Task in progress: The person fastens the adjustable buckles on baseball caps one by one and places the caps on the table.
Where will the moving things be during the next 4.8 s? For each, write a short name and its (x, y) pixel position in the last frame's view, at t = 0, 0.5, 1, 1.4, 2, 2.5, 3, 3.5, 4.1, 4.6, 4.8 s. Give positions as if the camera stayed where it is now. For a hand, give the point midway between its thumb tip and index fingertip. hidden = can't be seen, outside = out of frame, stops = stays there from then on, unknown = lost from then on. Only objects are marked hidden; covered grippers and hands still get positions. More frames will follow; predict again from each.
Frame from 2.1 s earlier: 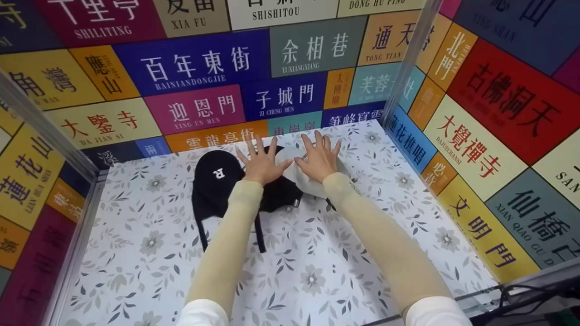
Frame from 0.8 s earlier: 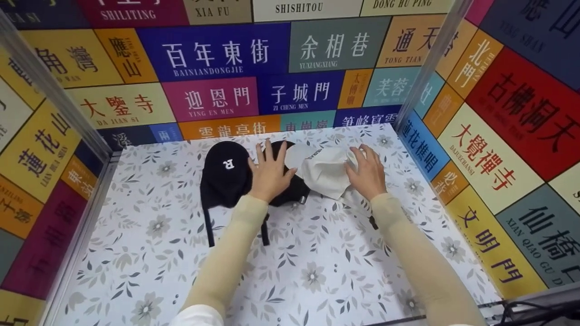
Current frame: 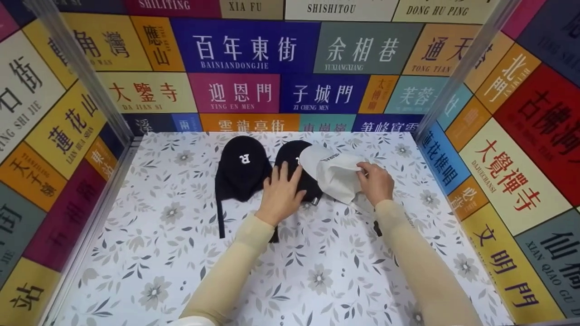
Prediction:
white baseball cap: (334, 173) (335, 173) (339, 167) (340, 158) (335, 152) (328, 152) (299, 161) (281, 176) (283, 194) stops
left hand: (309, 174) (307, 176) (300, 177) (296, 177) (294, 178) (290, 177) (275, 174) (264, 169) (266, 170) (274, 178) (278, 180)
right hand: (363, 163) (360, 151) (360, 137) (363, 125) (363, 116) (356, 112) (341, 113) (314, 130) (307, 152) stops

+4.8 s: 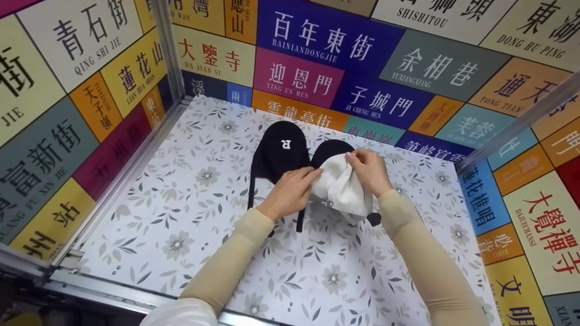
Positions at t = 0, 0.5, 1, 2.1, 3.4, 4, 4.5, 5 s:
white baseball cap: (343, 185) (346, 177) (352, 177) (352, 170) (346, 172) (350, 173) (351, 172) (345, 172)
left hand: (322, 173) (328, 177) (331, 174) (332, 174) (331, 175) (329, 171) (354, 180) (367, 201)
right hand: (353, 153) (353, 146) (373, 141) (347, 188) (374, 158) (393, 153) stops

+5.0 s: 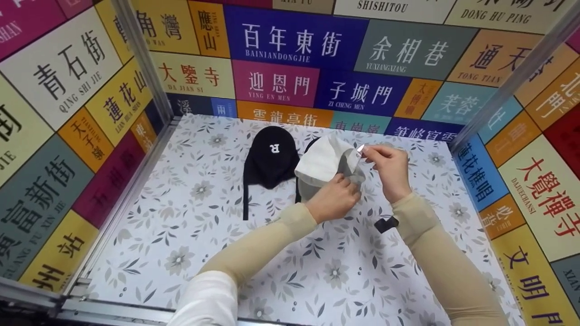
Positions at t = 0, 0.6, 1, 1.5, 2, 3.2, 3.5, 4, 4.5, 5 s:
left hand: (356, 192) (344, 198) (346, 211) (352, 199) (352, 168) (346, 161) (346, 160) (345, 165) (351, 163) (349, 163)
right hand: (368, 144) (369, 151) (371, 158) (375, 161) (369, 161) (359, 155) (357, 156) (355, 163) stops

